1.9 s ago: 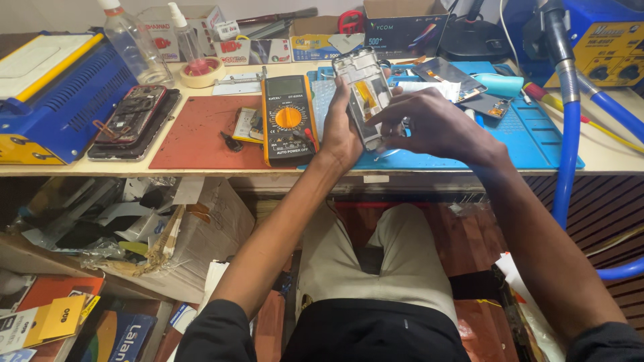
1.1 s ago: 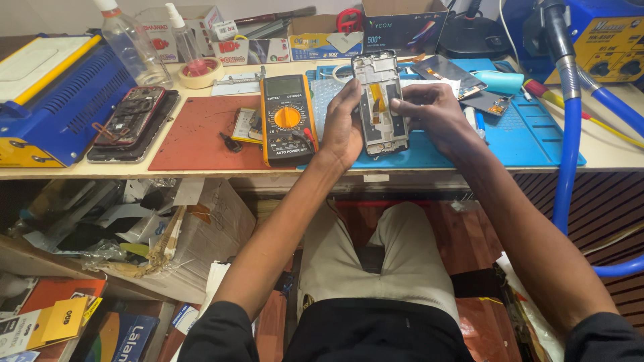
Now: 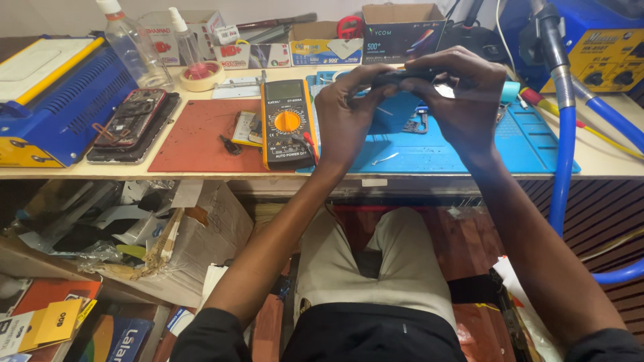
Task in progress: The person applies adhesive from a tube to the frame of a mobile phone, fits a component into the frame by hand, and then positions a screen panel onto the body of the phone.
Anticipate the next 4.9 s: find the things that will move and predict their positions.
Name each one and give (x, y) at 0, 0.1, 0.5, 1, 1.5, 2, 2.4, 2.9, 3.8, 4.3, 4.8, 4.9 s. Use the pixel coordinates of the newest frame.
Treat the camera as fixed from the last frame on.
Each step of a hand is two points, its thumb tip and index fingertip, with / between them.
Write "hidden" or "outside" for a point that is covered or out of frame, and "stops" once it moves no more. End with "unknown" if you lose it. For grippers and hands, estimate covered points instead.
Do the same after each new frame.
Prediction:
phone frame with black screen panel: (394, 93) (392, 97) (390, 111) (394, 107) stops
left hand: (393, 88)/(392, 65) (394, 88)/(394, 70) (394, 89)/(396, 75) (391, 85)/(390, 65) (385, 77)/(385, 64) (385, 77)/(384, 63) (387, 75)/(385, 62) (387, 76)/(385, 61) (386, 81)/(383, 63) (382, 81)/(382, 65) (388, 89)/(385, 65) (387, 90)/(381, 69)
right hand: (401, 82)/(411, 66) (399, 85)/(409, 69) (397, 91)/(409, 76) (408, 83)/(415, 64) (403, 80)/(409, 60) (400, 83)/(407, 62) (393, 89)/(402, 66) (391, 92)/(401, 66) (402, 87)/(409, 68) (399, 96)/(410, 76) stops

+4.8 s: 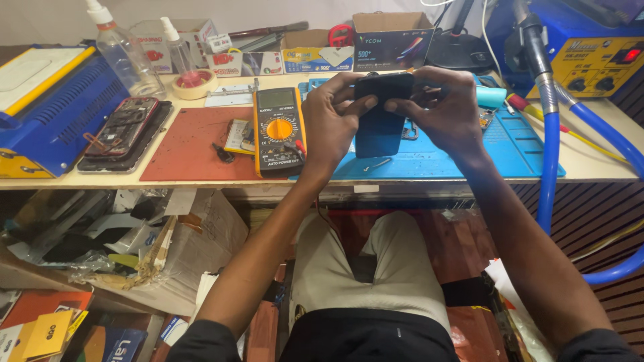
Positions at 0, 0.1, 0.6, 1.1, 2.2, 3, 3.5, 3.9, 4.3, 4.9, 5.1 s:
phone frame with black screen panel: (381, 114) (382, 113) (378, 115) (338, 109) (316, 158) (263, 164) (377, 143) (385, 140) (380, 139) (378, 137) (374, 123)
left hand: (376, 97)/(372, 74) (375, 98)/(369, 77) (372, 114)/(373, 96) (329, 103)/(329, 81) (292, 147)/(309, 130) (233, 139)/(256, 117) (358, 122)/(359, 98) (370, 119)/(373, 107) (365, 101)/(366, 94) (376, 97)/(372, 82) (364, 84)/(363, 69)
right hand: (388, 102)/(396, 82) (388, 103)/(395, 81) (385, 108)/(390, 85) (366, 127)/(361, 82) (345, 158)/(338, 144) (345, 152)/(332, 140) (395, 92)/(387, 104) (406, 83)/(391, 91) (394, 97)/(394, 92) (390, 92)/(390, 91) (394, 90)/(393, 82)

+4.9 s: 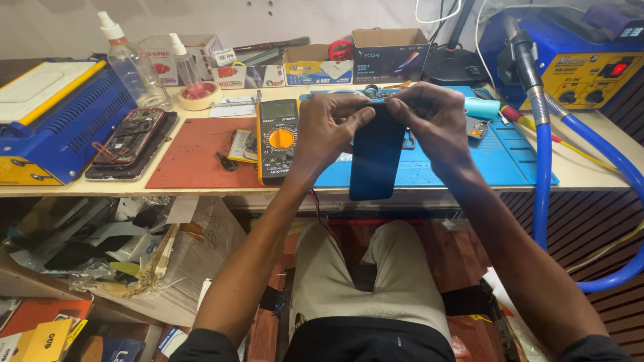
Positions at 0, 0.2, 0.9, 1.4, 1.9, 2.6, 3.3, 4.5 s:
phone frame with black screen panel: (377, 148) (374, 134) (368, 111) (366, 110) (362, 107) (361, 104) stops
left hand: (375, 110)/(371, 96) (364, 97)/(362, 84) (356, 112)/(351, 88) (354, 129)/(349, 110) (352, 125)/(349, 105) (357, 135)/(355, 105) (359, 128)/(348, 92) (351, 105)/(341, 92)
right hand: (388, 105)/(388, 104) (392, 103)/(391, 96) (382, 123)/(384, 105) (381, 122)/(383, 106) (377, 128)/(377, 105) (380, 130)/(382, 112) (382, 137)/(385, 128) (366, 155)/(370, 114)

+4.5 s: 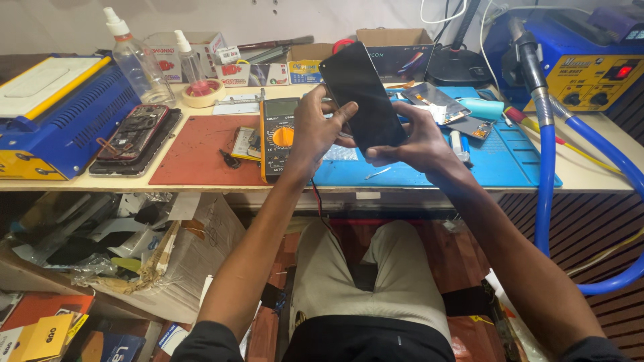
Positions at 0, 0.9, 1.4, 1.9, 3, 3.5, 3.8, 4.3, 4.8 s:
phone frame with black screen panel: (362, 100) (374, 120) (380, 123) (380, 124) (369, 140) (369, 140) (367, 137) (360, 129) (348, 120)
left hand: (355, 104)/(346, 91) (367, 122)/(362, 103) (372, 125)/(368, 98) (370, 128)/(372, 98) (383, 118)/(379, 101) (385, 118)/(381, 100) (378, 115)/(370, 98) (369, 106)/(361, 93) (353, 96)/(345, 87)
right hand: (369, 154)/(374, 114) (393, 128)/(396, 124) (401, 116)/(402, 100) (410, 109)/(411, 94) (405, 93)/(395, 98) (399, 99)/(389, 101) (392, 105)/(385, 97) (383, 113)/(379, 103) (375, 123)/(369, 112)

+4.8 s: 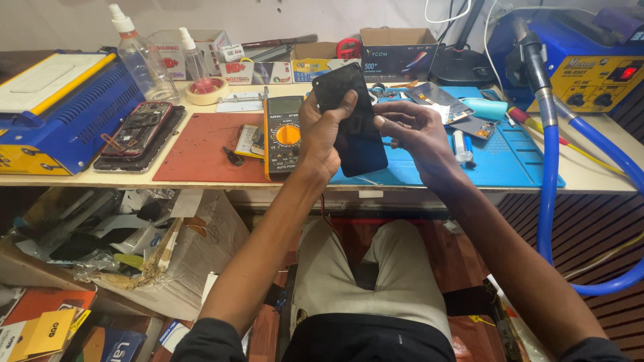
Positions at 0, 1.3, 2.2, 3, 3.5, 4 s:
phone frame with black screen panel: (351, 120) (327, 106) (383, 129) (386, 137) (382, 137) (374, 131)
left hand: (356, 95)/(349, 86) (322, 81)/(311, 75) (387, 106)/(376, 97) (388, 127)/(381, 110) (385, 123)/(378, 108) (376, 114)/(371, 107)
right hand: (379, 123)/(372, 112) (383, 134)/(369, 125) (412, 100)/(406, 92) (412, 94)/(398, 102) (415, 94)/(397, 99) (413, 97)/(398, 95)

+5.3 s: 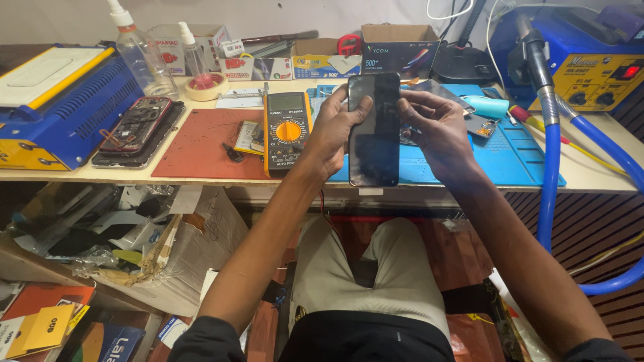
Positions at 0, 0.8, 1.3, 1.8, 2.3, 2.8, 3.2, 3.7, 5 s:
phone frame with black screen panel: (373, 130) (351, 108) (339, 103) (352, 101) (376, 156) (376, 123) (385, 124) (398, 130) (293, 85)
left hand: (372, 98)/(373, 85) (336, 85)/(333, 72) (320, 83)/(314, 78) (333, 82)/(323, 68) (372, 114)/(383, 120) (359, 110)/(356, 93) (370, 120)/(372, 92) (379, 121)/(382, 107) (260, 48)/(292, 49)
right hand: (403, 105)/(395, 95) (388, 125)/(381, 114) (385, 134)/(379, 114) (370, 141)/(374, 108) (407, 125)/(396, 127) (395, 120)/(412, 77) (379, 138)/(390, 100) (391, 122)/(396, 106) (324, 159)/(330, 135)

